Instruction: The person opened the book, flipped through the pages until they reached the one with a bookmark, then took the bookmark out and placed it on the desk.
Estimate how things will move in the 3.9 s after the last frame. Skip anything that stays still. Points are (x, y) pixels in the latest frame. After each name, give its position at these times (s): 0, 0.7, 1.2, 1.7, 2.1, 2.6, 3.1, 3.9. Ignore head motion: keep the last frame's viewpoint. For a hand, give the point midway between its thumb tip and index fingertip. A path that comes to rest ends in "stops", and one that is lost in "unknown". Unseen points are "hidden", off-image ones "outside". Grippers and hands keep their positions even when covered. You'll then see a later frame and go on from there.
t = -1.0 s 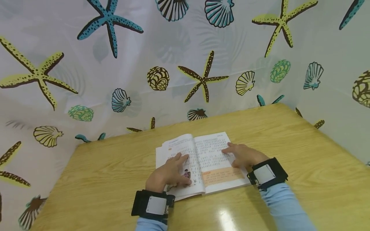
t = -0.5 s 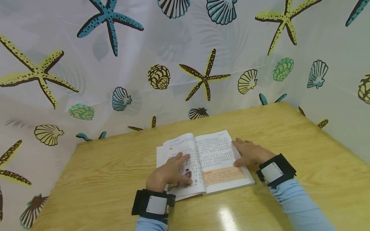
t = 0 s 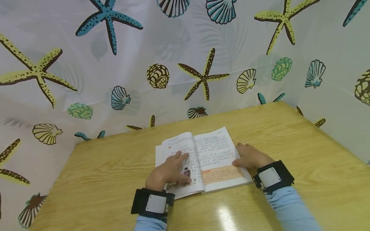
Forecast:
right hand: (232, 153) (225, 151) (196, 168) (195, 175) (196, 175) (202, 171) (225, 158) (232, 153)

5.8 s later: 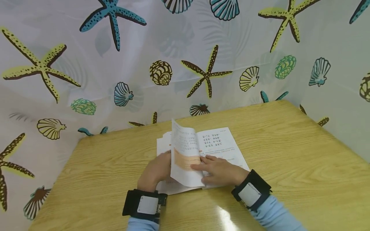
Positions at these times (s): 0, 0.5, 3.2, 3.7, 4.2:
left hand: (180, 152) (188, 163) unknown

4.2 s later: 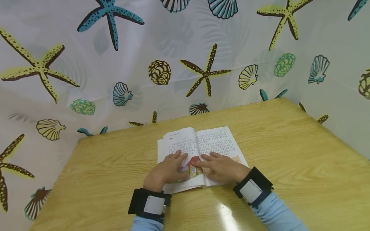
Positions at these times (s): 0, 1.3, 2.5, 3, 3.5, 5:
right hand: (200, 166) (238, 153) (235, 147) (200, 159) (197, 169) (231, 154)

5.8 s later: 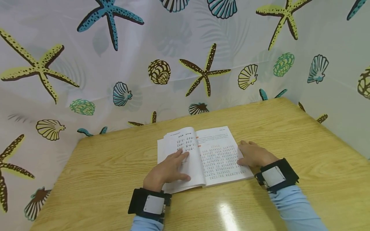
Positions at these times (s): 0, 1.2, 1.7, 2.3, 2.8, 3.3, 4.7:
right hand: (237, 153) (229, 141) (199, 164) (199, 168) (199, 168) (201, 166) (237, 153)

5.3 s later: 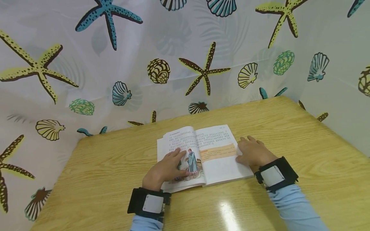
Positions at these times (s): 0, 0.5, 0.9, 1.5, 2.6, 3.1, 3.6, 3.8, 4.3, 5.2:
right hand: (237, 152) (235, 152) (235, 147) (236, 148) (199, 167) (199, 167) (199, 166) (201, 163) (227, 155) (235, 151)

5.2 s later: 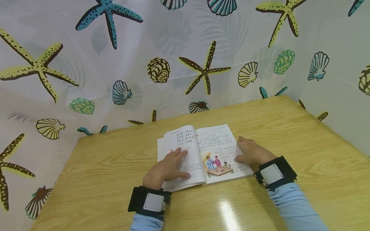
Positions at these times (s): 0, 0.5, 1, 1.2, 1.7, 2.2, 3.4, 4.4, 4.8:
right hand: (235, 150) (234, 144) (233, 142) (217, 138) (200, 166) (200, 167) (203, 163) (232, 149) (234, 154)

